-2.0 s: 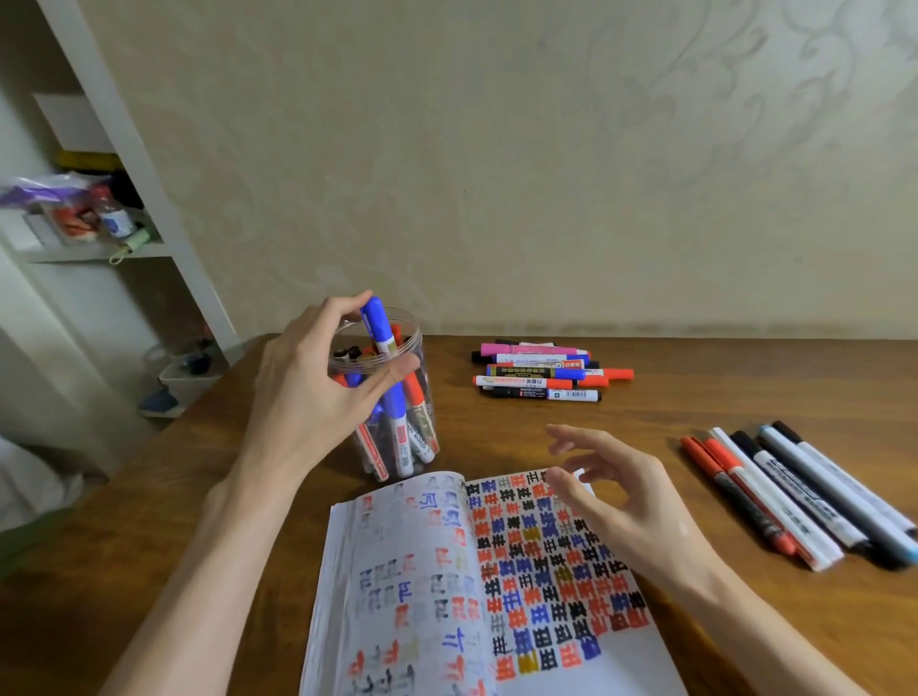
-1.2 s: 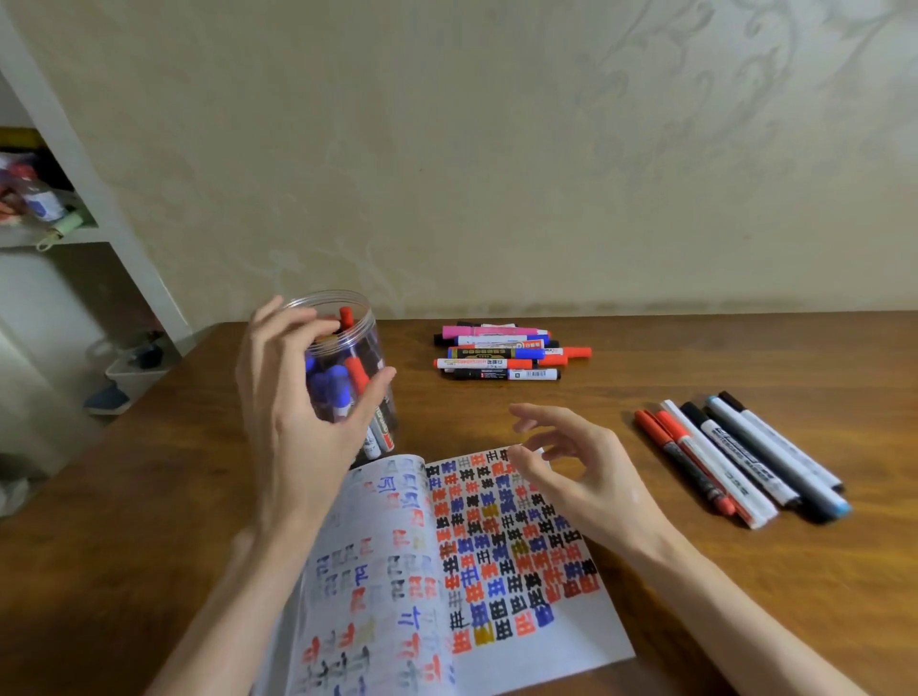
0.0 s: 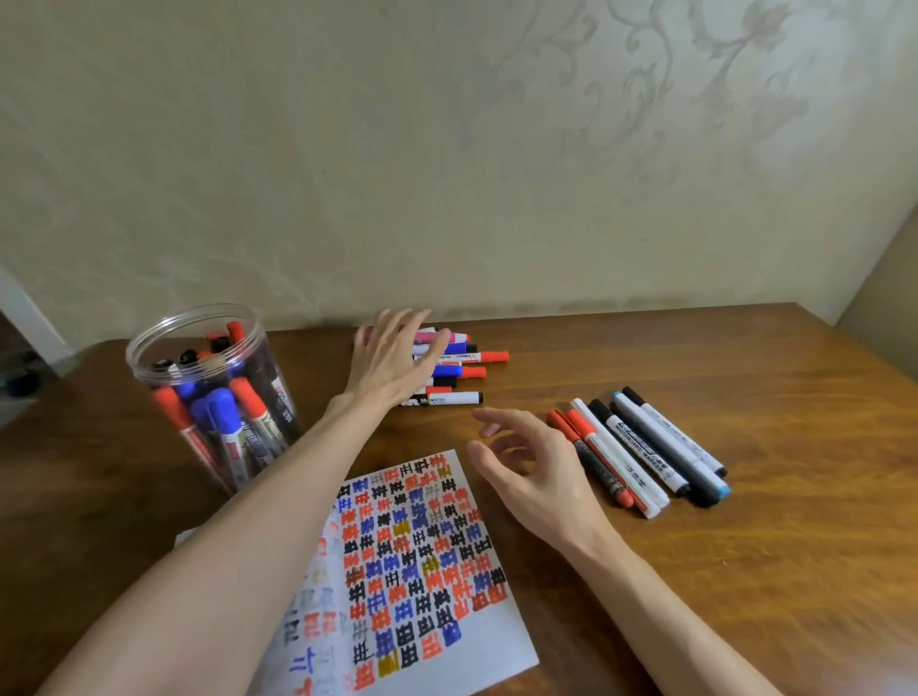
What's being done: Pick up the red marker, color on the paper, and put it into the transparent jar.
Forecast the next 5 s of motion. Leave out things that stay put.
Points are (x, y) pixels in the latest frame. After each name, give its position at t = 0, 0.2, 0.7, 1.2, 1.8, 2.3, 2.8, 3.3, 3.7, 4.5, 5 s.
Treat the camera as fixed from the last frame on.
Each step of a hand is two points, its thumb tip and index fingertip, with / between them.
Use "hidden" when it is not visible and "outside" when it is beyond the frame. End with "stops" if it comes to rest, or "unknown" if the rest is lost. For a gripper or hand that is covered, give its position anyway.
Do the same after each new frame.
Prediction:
red-capped marker with brown label: (466, 357) (467, 358) (474, 375) (474, 395) (502, 371) (470, 408) (464, 461) (494, 444) (533, 440) (534, 547) (538, 546)
black-capped white marker: (440, 399) (438, 403) (435, 439) (424, 470) (414, 470) stops
red-capped marker with red label: (452, 373) (455, 372) (453, 398) (439, 420) (424, 423) stops
pink marker: (433, 337) (429, 338) (428, 356) (397, 381) (373, 390) stops
blue-capped marker with black and yellow label: (442, 372) (440, 372) (436, 410) (425, 429) (390, 437) stops
left hand: (446, 331)/(427, 310) (459, 330)/(435, 311) (443, 365)/(427, 348) (432, 387)/(417, 357) (517, 369)/(508, 362) (441, 413)/(430, 405) (411, 495)/(406, 532) (375, 514)/(392, 551) (393, 503)/(399, 527) (416, 559)/(427, 507) (416, 554)/(425, 507)
right hand: (475, 441)/(476, 406) (472, 437)/(479, 399) (478, 439)/(483, 400) (474, 450)/(481, 408) (507, 429)/(511, 397) (476, 418)/(464, 422) (440, 458)/(438, 484) (472, 445)/(467, 471) (509, 433)/(501, 442) (484, 563)/(493, 587) (487, 561)/(501, 587)

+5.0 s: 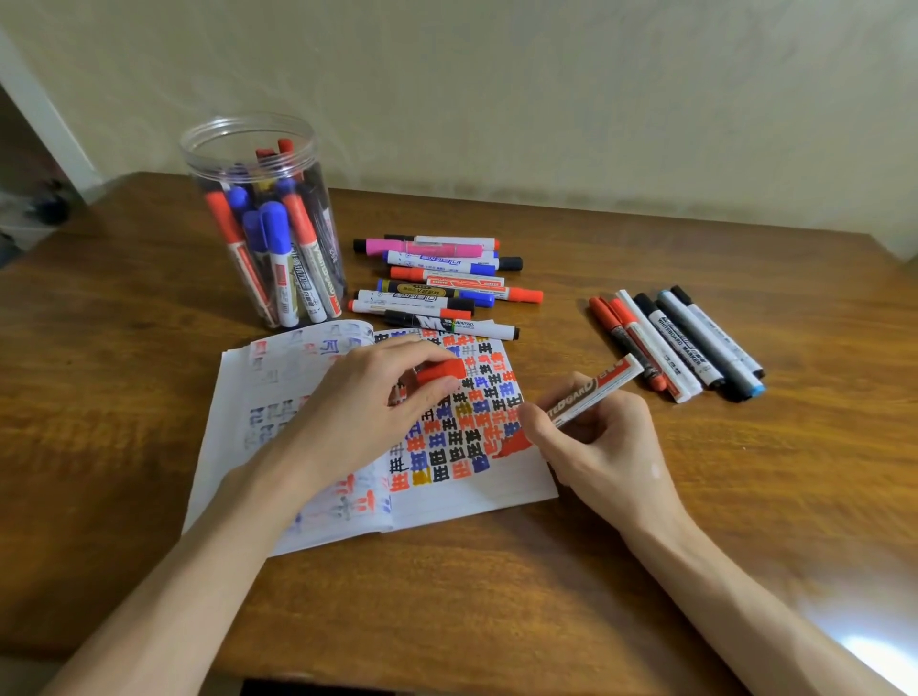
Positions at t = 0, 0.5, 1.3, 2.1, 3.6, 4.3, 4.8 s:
red-capped marker with brown label: (574, 402) (575, 403) (573, 404) (572, 405) (563, 349) (479, 321) (472, 345)
left hand: (460, 386)/(467, 353) (450, 374)/(458, 347) (451, 377)/(459, 346) (449, 377)/(459, 347) (455, 386)/(463, 350) (417, 348)/(430, 323) (416, 360)/(430, 325)
right hand: (524, 405)/(534, 429) (524, 408)/(538, 432) (519, 408)/(529, 426) (520, 408)/(530, 428) (524, 350)/(524, 354) (493, 305)/(478, 317) (491, 350)/(484, 341)

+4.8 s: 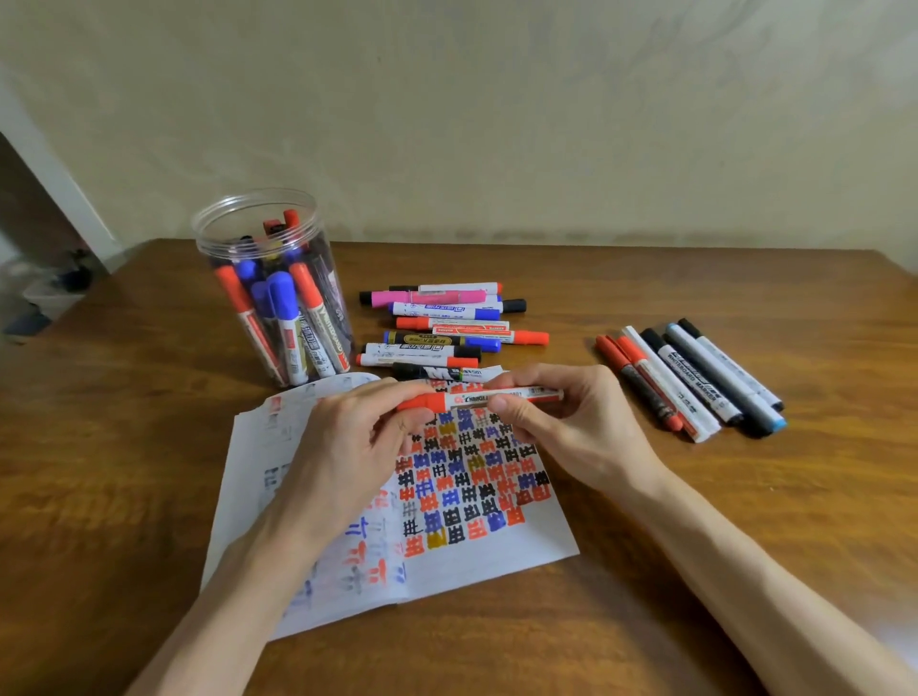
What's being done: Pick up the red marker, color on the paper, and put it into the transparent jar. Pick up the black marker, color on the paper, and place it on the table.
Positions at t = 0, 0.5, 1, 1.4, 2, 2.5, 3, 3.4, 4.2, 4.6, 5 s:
red-capped marker with brown label: (480, 399) (431, 366) (160, 89) (190, 162) (230, 225) hidden hidden hidden hidden hidden hidden
black-capped white marker: (445, 373) (445, 373) (445, 373) (445, 373) (445, 373) (445, 373) (445, 373) (445, 373) (463, 377) (466, 353) (507, 353)
left hand: (425, 418)/(437, 380) (402, 357)/(405, 341) (127, 30)/outside (167, 118)/(134, 77) (222, 210)/(190, 147) (294, 268)/(257, 242) (293, 273)/(242, 256) (300, 283)/(255, 247) (429, 381)/(433, 348) (427, 380)/(430, 344) (448, 391)/(455, 400)
right hand: (500, 403)/(492, 394) (462, 401)/(453, 375) (451, 306)/(439, 295) (464, 316)/(454, 313) (473, 323)/(462, 326) (477, 331)/(463, 328) (474, 336)/(461, 333) (478, 336)/(462, 336) (485, 379)/(489, 368) (504, 321)/(494, 337) (460, 359)/(453, 380)

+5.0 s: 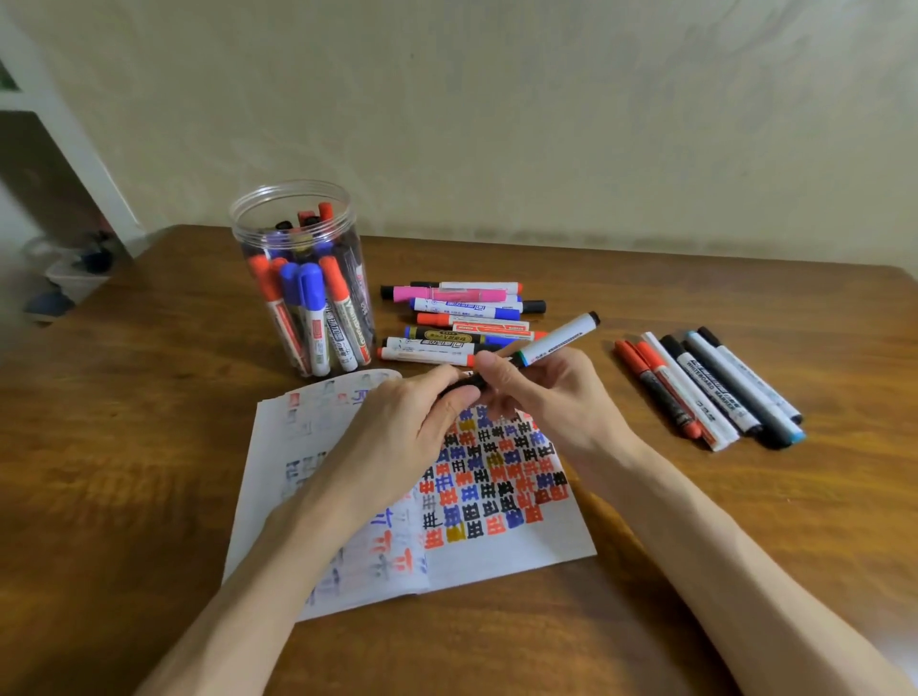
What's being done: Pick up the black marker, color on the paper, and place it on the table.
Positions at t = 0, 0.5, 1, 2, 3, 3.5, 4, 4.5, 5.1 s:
black-capped white marker: (531, 353) (640, 300) (625, 420) (627, 443) (630, 444) (622, 452) (628, 445) (631, 440) (572, 347)
left hand: (474, 388)/(478, 397) (411, 368)/(416, 406) (464, 395)/(475, 396) (469, 407)/(474, 392) (464, 395)/(466, 423) (456, 389)/(447, 436) (452, 383)/(428, 439) (469, 404)/(464, 425) (472, 418)/(478, 394)
right hand: (486, 358)/(477, 378) (592, 295)/(579, 328) (568, 430)/(576, 458) (562, 463)/(576, 486) (562, 461)/(576, 485) (555, 470)/(571, 488) (562, 463)/(579, 486) (567, 459)/(581, 482) (512, 363)/(514, 372)

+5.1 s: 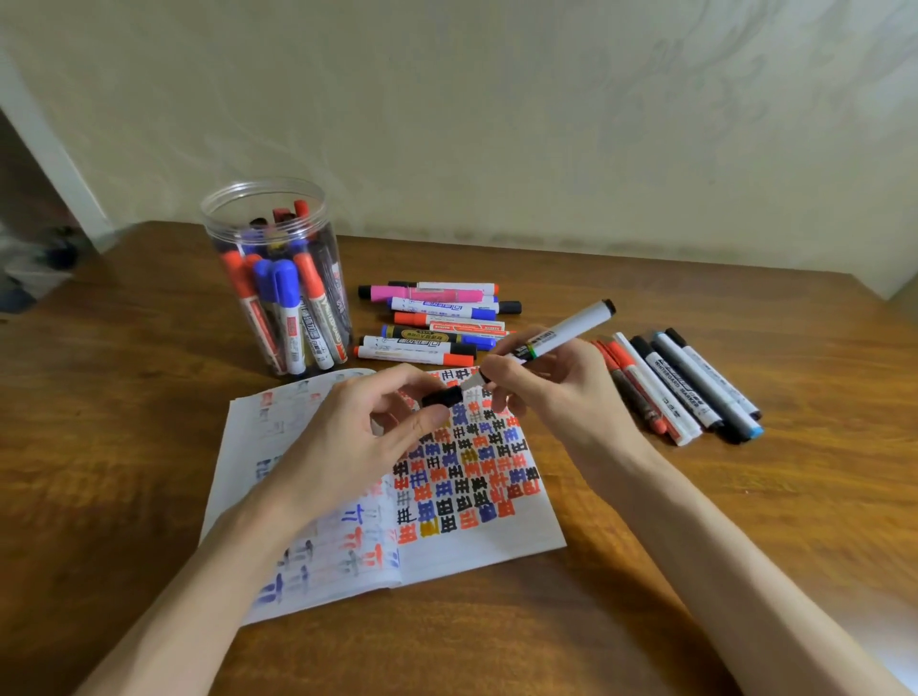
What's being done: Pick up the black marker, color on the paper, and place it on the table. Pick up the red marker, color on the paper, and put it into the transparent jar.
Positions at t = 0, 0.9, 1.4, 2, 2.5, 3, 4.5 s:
black-capped white marker: (542, 344) (488, 396) (478, 397) (610, 371) (613, 366) (619, 399) (619, 399)
red-capped marker with red label: (465, 329) (465, 329) (465, 329) (465, 329) (474, 332) (523, 309) (569, 356)
left hand: (447, 414)/(453, 391) (415, 397)/(426, 365) (442, 399)/(453, 356) (510, 351)/(519, 318) (526, 340)/(520, 318) (524, 295)/(513, 282) (415, 390)/(429, 418)
right hand: (486, 360)/(487, 369) (499, 403)/(492, 399) (499, 411)/(507, 405) (599, 379)/(625, 362) (583, 356)/(601, 343) (539, 353)/(537, 359) (543, 349)/(532, 382)

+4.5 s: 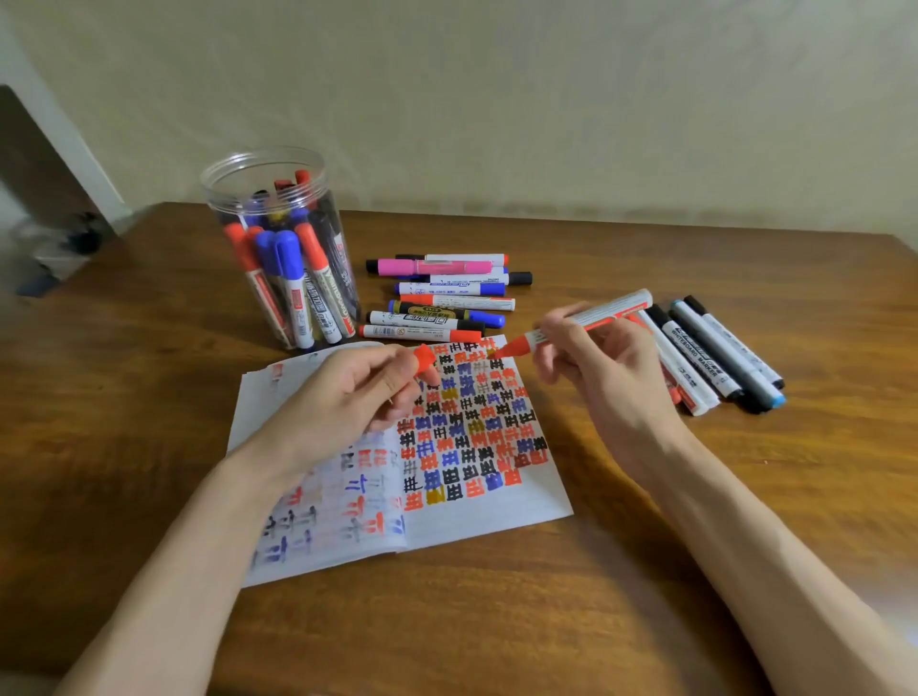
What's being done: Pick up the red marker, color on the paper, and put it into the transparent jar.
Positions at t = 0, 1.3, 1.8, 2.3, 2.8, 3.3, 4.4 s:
red-capped marker with red label: (577, 323) (595, 407) stops
left hand: (417, 360)/(433, 388) (472, 407)/(473, 385) stops
right hand: (548, 315)/(538, 350) (541, 422)/(550, 440) (542, 421)/(551, 436) (539, 425)/(550, 440) (539, 429)/(550, 442) (537, 433)/(554, 446) (543, 424)/(553, 439)

